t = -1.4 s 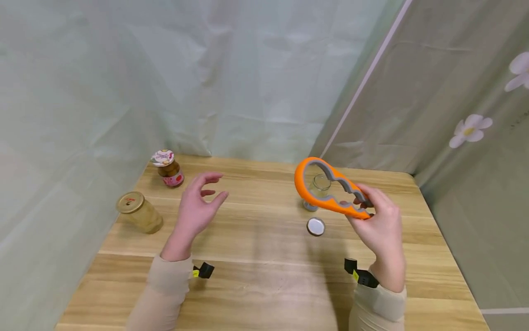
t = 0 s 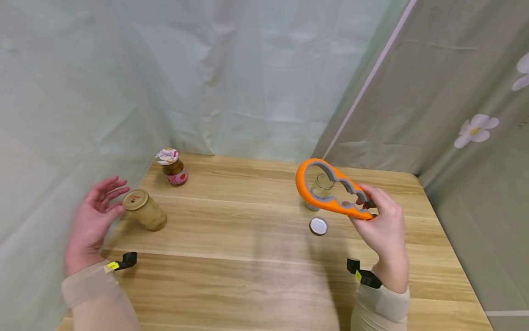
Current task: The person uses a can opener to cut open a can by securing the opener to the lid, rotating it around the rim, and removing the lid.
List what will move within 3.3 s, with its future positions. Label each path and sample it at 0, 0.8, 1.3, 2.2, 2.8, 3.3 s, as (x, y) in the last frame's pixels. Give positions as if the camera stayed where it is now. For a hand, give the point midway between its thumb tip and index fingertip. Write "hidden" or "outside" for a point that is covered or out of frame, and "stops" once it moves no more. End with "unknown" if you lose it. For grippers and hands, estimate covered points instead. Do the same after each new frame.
orange and gray jar opener: (335, 190) (334, 191) (333, 191) (332, 192) (328, 194) (323, 197)
left hand: (112, 191) (143, 208) (148, 207) (152, 210) (152, 210) (158, 205)
right hand: (342, 198) (342, 198) (342, 198) (340, 197) (336, 200) (331, 200)

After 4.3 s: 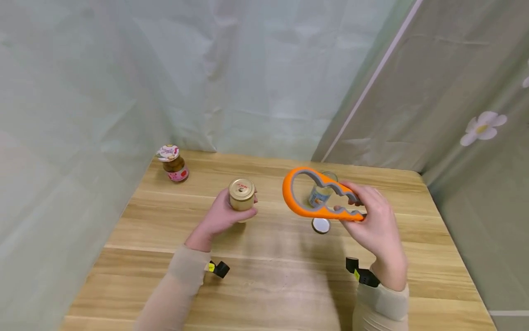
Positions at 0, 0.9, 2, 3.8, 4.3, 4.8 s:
orange and gray jar opener: (323, 195) (312, 205) (300, 217) (297, 223) (299, 227) (299, 230)
glass jar with yellow contents: (242, 200) (295, 212) (300, 222) (297, 228) (299, 231) (299, 233)
gold metal lid with white underside: (241, 189) (295, 208) (304, 218) (302, 223) (304, 227) (306, 229)
left hand: (246, 204) (298, 218) (304, 227) (302, 234) (306, 235) (305, 239)
right hand: (330, 198) (320, 205) (313, 212) (309, 219) (311, 221) (311, 224)

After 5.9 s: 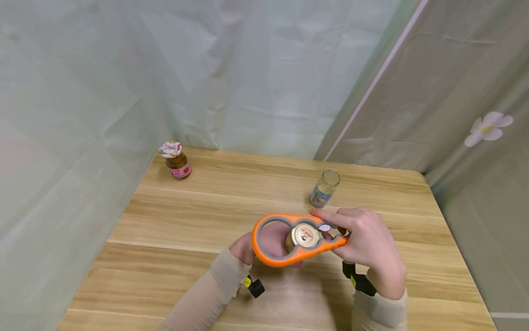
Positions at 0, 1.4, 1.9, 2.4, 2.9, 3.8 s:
orange and gray jar opener: (298, 238) (316, 205) (329, 195) stops
glass jar with yellow contents: (300, 240) (301, 241) (298, 227) (293, 215) (289, 201) (292, 183)
gold metal lid with white underside: (306, 236) (323, 210) (334, 200) stops
left hand: (309, 244) (304, 255) (301, 239) (297, 222) (292, 207) (292, 185)
right hand: (312, 226) (329, 205) (339, 198) stops

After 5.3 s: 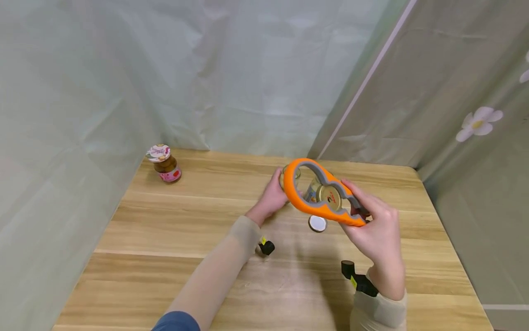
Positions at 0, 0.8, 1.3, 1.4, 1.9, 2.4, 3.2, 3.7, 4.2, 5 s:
orange and gray jar opener: (324, 193) (321, 194) (320, 194) (321, 194) (321, 195) (319, 197) (315, 200) (303, 208) (295, 221) (291, 227)
gold metal lid with white underside: (329, 198) (325, 198) (325, 199) (326, 199) (326, 199) (324, 201) (319, 205) (308, 212) (300, 221) (297, 227)
left hand: (288, 182) (283, 180) (284, 179) (284, 179) (283, 178) (270, 180) (233, 172) (268, 199) (284, 212) (284, 218)
right hand: (333, 197) (330, 199) (331, 199) (330, 198) (331, 200) (329, 201) (325, 204) (313, 209) (307, 213) (304, 218)

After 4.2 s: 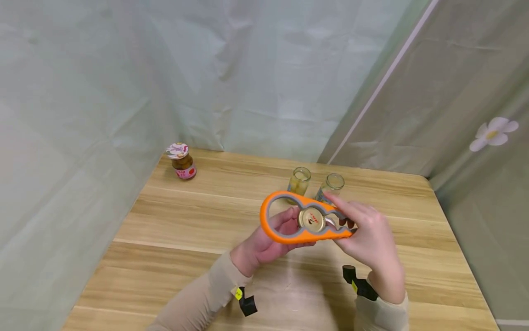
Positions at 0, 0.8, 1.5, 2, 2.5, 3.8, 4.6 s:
orange and gray jar opener: (307, 219) (302, 225) (303, 228) (303, 228) (306, 223) (330, 195) (330, 196)
gold metal lid with white underside: (312, 220) (309, 225) (309, 228) (308, 227) (306, 225) (295, 214) (298, 217)
right hand: (319, 212) (315, 217) (315, 219) (314, 218) (319, 213) (341, 197) (341, 198)

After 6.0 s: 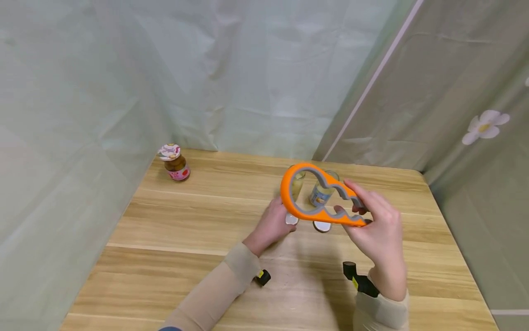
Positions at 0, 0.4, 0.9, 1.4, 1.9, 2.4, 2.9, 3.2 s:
orange and gray jar opener: (322, 196) (321, 197) (319, 197) (321, 198) (319, 198) (314, 198) (310, 200) hidden
left hand: (289, 217) (288, 217) (288, 223) (287, 218) (277, 212) (262, 203) (244, 194) unknown
right hand: (333, 197) (331, 197) (331, 198) (332, 198) (330, 199) (324, 199) (319, 199) unknown

